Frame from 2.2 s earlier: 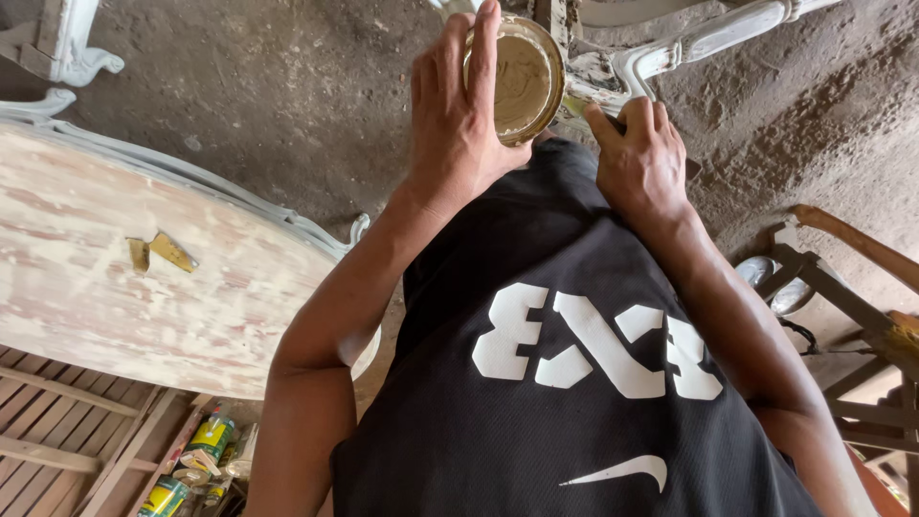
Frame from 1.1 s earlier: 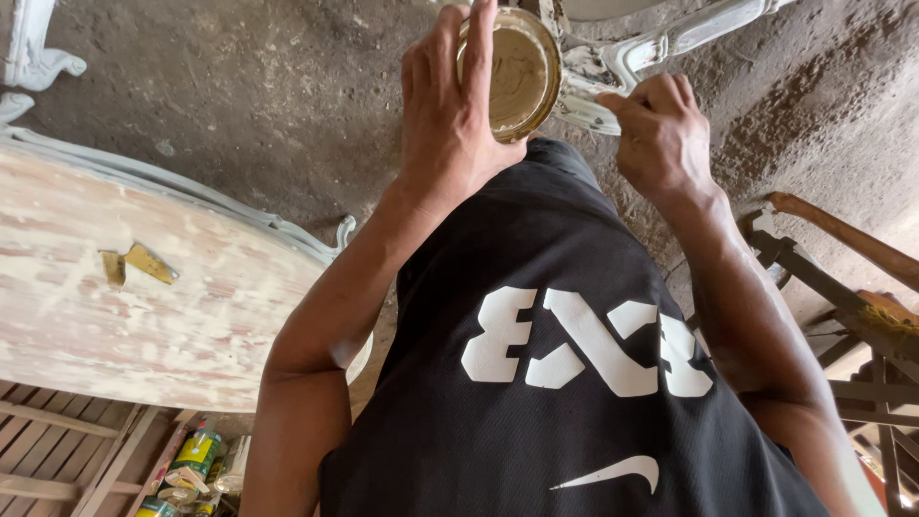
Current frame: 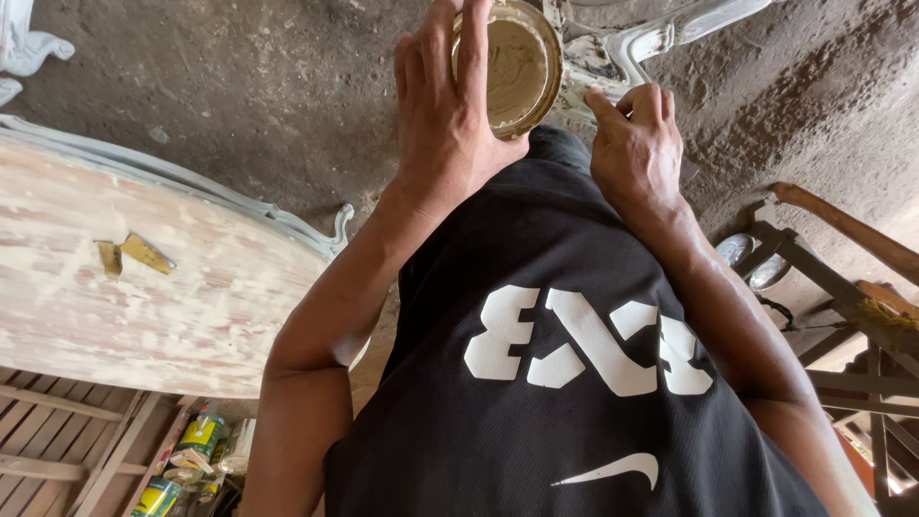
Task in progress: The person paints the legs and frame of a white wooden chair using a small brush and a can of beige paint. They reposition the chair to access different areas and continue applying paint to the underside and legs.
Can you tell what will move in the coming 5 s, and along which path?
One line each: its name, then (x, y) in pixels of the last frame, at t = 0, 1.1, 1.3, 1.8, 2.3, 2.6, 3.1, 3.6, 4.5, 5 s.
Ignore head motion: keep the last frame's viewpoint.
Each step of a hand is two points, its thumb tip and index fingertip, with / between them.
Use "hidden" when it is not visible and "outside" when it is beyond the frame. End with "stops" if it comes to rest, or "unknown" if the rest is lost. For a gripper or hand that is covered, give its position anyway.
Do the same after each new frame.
green and yellow can of beige paint: (508, 69) (507, 71) (506, 70) (507, 70) (506, 69) (509, 70) (508, 72) (528, 76) (517, 102) (525, 97)
narrow putty knife with dark handle: (603, 105) (625, 90) (622, 84) (623, 91) (615, 89) (615, 103) (675, 81) (655, 67) (627, 49) (622, 56)
left hand: (521, 118)/outside (520, 117)/(472, 2) (521, 123)/(470, 1) (520, 117)/(469, 3) (521, 118)/outside (524, 118)/outside (537, 139)/(441, 20) (567, 129)/(544, 41) (540, 142)/(471, 98) (546, 130)/(493, 75)
right hand: (603, 117)/(590, 96) (631, 101)/(598, 87) (622, 85)/(590, 84) (616, 99)/(589, 93) (607, 96)/(588, 89) (621, 117)/(599, 91) (716, 89)/(704, 77) (573, 95)/(575, 76) (657, 31)/(640, 34) (640, 49)/(619, 53)

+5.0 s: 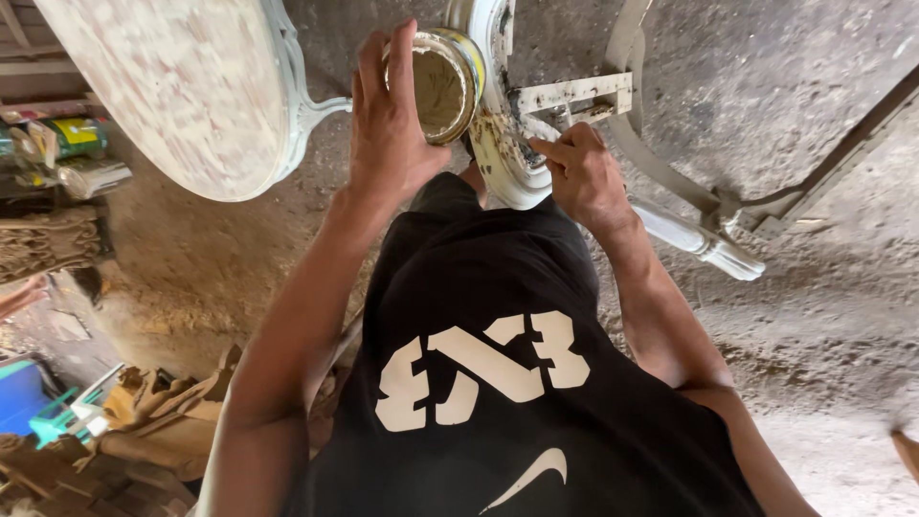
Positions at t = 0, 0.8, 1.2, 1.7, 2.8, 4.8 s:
green and yellow can of beige paint: (435, 85) (441, 85) (444, 81) (446, 81) (452, 78) (454, 108)
narrow putty knife with dark handle: (534, 145) (531, 125) (526, 119) (530, 129) (547, 129) (633, 221)
left hand: (446, 135)/(404, 28) (445, 128)/(410, 20) (447, 129)/(411, 19) (446, 133)/(410, 23) (451, 129)/(415, 17) (458, 137)/(418, 52)
right hand: (548, 154)/(534, 141) (546, 142)/(533, 128) (543, 129)/(527, 115) (544, 142)/(528, 130) (550, 134)/(537, 128) (643, 233)/(638, 217)

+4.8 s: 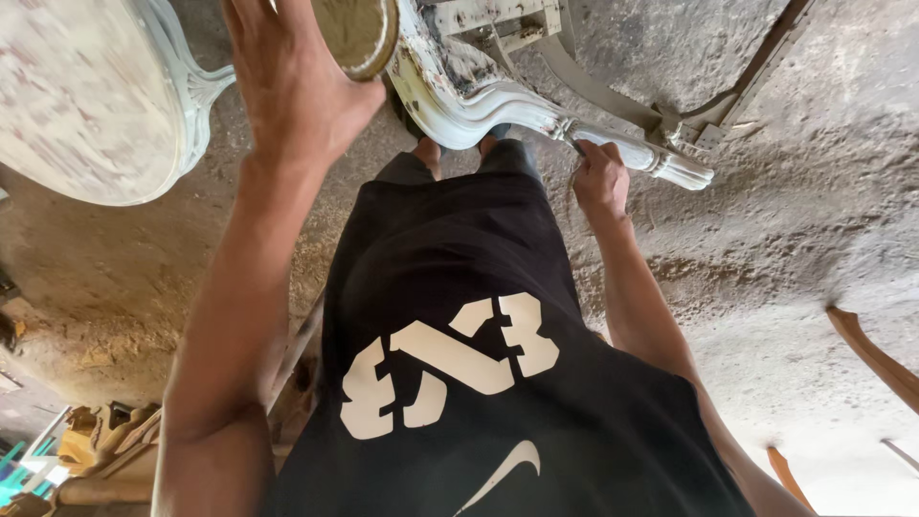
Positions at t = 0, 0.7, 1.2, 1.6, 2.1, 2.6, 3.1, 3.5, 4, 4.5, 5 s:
green and yellow can of beige paint: (352, 29) (457, 90) (468, 105) (461, 108) (464, 109) (469, 96) (468, 105) (464, 105) (460, 98) (457, 87) (378, 66)
narrow putty knife with dark handle: (577, 146) (580, 146) (548, 147) (544, 145) (532, 145) (568, 115) (584, 109) (575, 102) (571, 86) (550, 99) (411, 86)
left hand: (367, 69)/outside (455, 156)/(444, 8) (445, 158)/(466, 20) (436, 161)/(457, 23) (439, 161)/(467, 19) (462, 157)/(467, 3) (473, 162)/(450, 15) (472, 162)/(438, 15) (474, 156)/(426, 15) (479, 146)/(406, 10) (406, 116)/outside
right hand: (590, 158)/(582, 142) (576, 161)/(568, 138) (539, 162)/(551, 144) (537, 154)/(550, 136) (534, 150)/(543, 132) (567, 150)/(576, 119) (581, 116)/(585, 85) (577, 114)/(583, 82) (575, 104)/(579, 72) (579, 116)/(565, 89) (475, 101)/(439, 70)

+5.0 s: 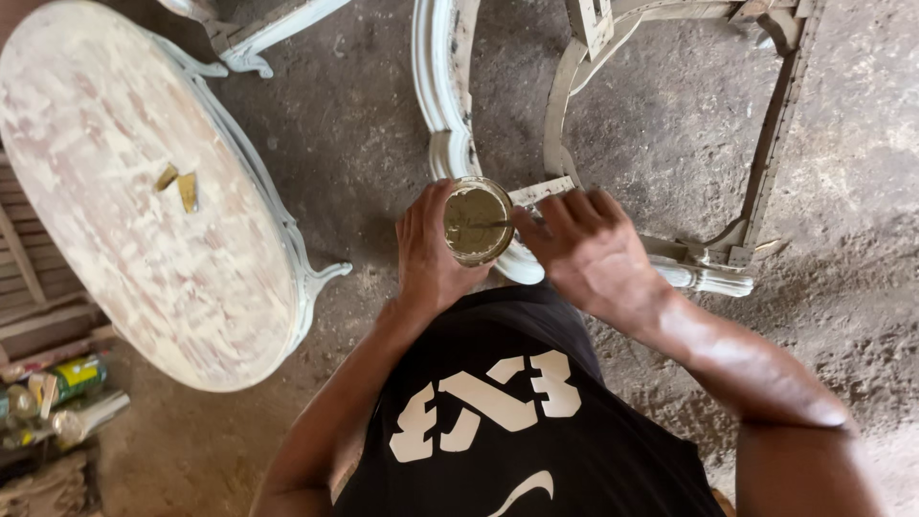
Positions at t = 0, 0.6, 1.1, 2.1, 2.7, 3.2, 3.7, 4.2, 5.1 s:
green and yellow can of beige paint: (477, 221) (286, 157) outside outside outside outside outside outside outside
narrow putty knife with dark handle: (505, 223) (294, 168) outside outside outside outside outside outside outside
left hand: (493, 253)/(444, 184) (321, 197)/(268, 124) outside outside outside outside outside outside outside
right hand: (547, 225)/(522, 210) (301, 181)/(299, 165) outside outside outside outside outside outside outside

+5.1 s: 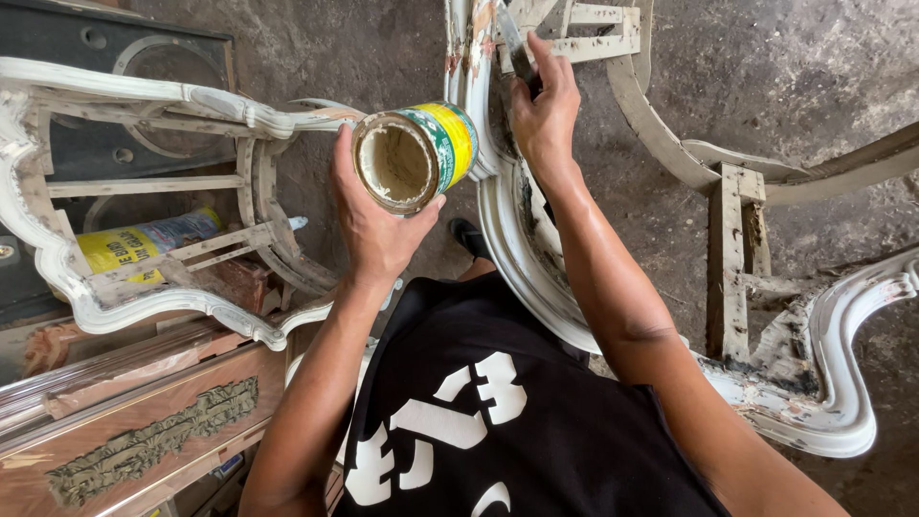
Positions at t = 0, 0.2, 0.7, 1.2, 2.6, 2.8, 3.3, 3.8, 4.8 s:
green and yellow can of beige paint: (414, 155) (416, 148) (416, 147) (420, 145) (422, 138) (420, 136) (420, 136) (415, 140) (411, 140)
narrow putty knife with dark handle: (518, 52) (514, 50) (499, 47) (502, 45) (499, 35) (496, 32) (505, 50) (525, 41) hidden
left hand: (440, 200)/(344, 127) (441, 191)/(348, 117) (436, 190)/(345, 120) (440, 186)/(349, 109) (442, 182)/(349, 100) (438, 179)/(346, 99) (440, 179)/(347, 101) (445, 184)/(346, 114) (447, 181)/(341, 119)
right hand: (524, 80)/(531, 35) (523, 81)/(523, 43) (506, 89)/(502, 51) (508, 81)/(506, 45) (514, 59)/(505, 30) (509, 60)/(502, 29) (521, 75)/(513, 45) (549, 52)/(538, 27) unknown

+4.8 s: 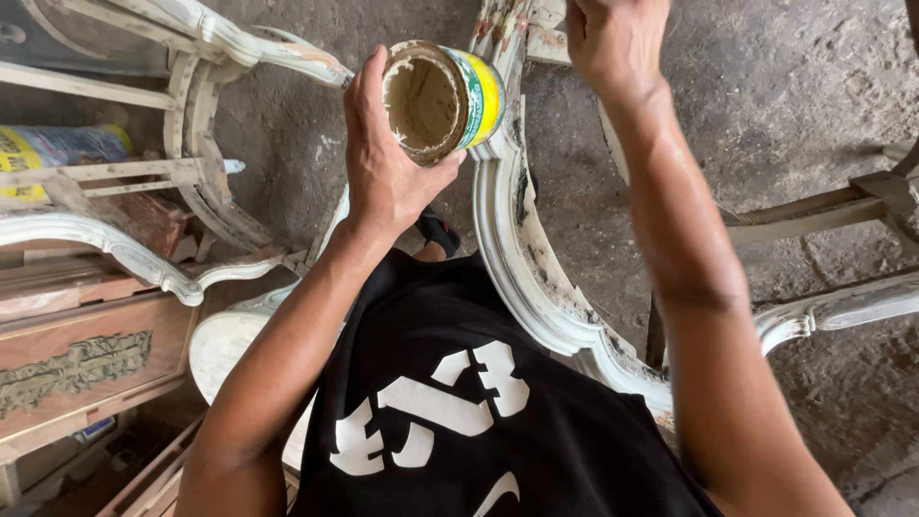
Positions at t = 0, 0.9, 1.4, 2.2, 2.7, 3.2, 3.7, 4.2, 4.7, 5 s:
green and yellow can of beige paint: (441, 101) (442, 104) (442, 104) (445, 100) (442, 102) (439, 104) (441, 107) (440, 104) (436, 107) (420, 136)
narrow putty knife with dark handle: hidden (538, 21) (537, 27) (552, 33) (545, 35) (538, 38) (532, 40) (527, 34) (528, 54) (570, 118)
left hand: (462, 153)/(375, 54) (459, 157)/(376, 55) (461, 155)/(379, 54) (462, 153)/(381, 52) (463, 153)/(381, 53) (461, 153)/(372, 56) (461, 156)/(374, 58) (457, 155)/(373, 57) (458, 156)/(365, 60) (449, 186)/(350, 101)

